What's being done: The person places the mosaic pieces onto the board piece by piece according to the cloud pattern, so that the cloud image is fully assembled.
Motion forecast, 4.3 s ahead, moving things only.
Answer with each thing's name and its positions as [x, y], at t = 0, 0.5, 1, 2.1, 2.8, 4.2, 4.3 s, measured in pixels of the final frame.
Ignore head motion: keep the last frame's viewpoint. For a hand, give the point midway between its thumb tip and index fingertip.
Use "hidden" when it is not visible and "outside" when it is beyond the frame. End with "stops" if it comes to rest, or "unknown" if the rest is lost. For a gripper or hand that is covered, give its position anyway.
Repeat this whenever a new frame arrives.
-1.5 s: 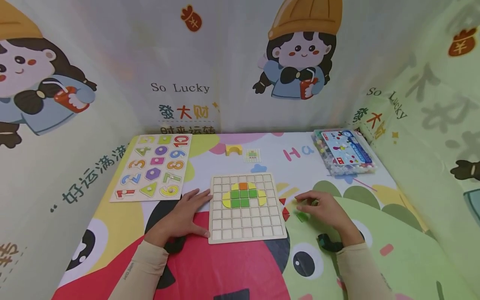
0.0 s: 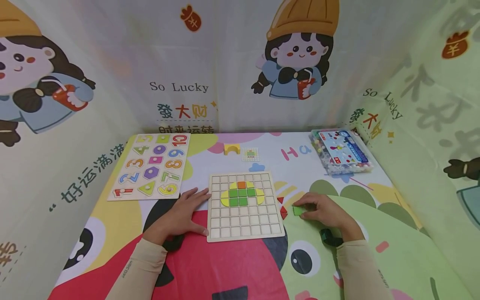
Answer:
green square tile: [299, 211] [289, 202] [262, 200] [251, 202] stops
right hand: [298, 213] [290, 206] [262, 202] [250, 205] [250, 204] [285, 199] [282, 201]

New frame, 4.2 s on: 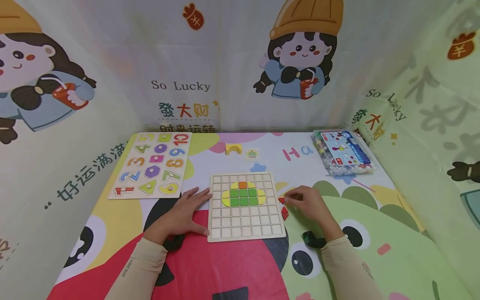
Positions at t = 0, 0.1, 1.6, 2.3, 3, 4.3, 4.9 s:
red triangle tile: [282, 200] [282, 200] [285, 200] [243, 209] [234, 213] stops
right hand: [286, 200] [283, 201] [284, 204] [241, 215] [233, 219] [288, 205] [284, 214]

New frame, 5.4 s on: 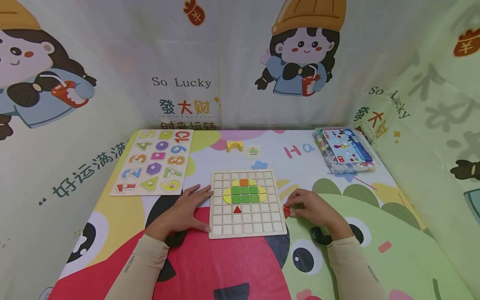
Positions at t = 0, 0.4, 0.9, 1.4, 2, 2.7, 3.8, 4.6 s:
red triangle tile: [287, 209] [291, 207] [284, 202] [254, 204] [246, 210] stops
red triangle tile: [287, 215] [287, 215] [287, 215] hidden hidden hidden [287, 214] [287, 205]
right hand: [287, 213] [292, 212] [284, 207] [253, 212] [245, 217] [263, 209] [286, 216] [286, 211]

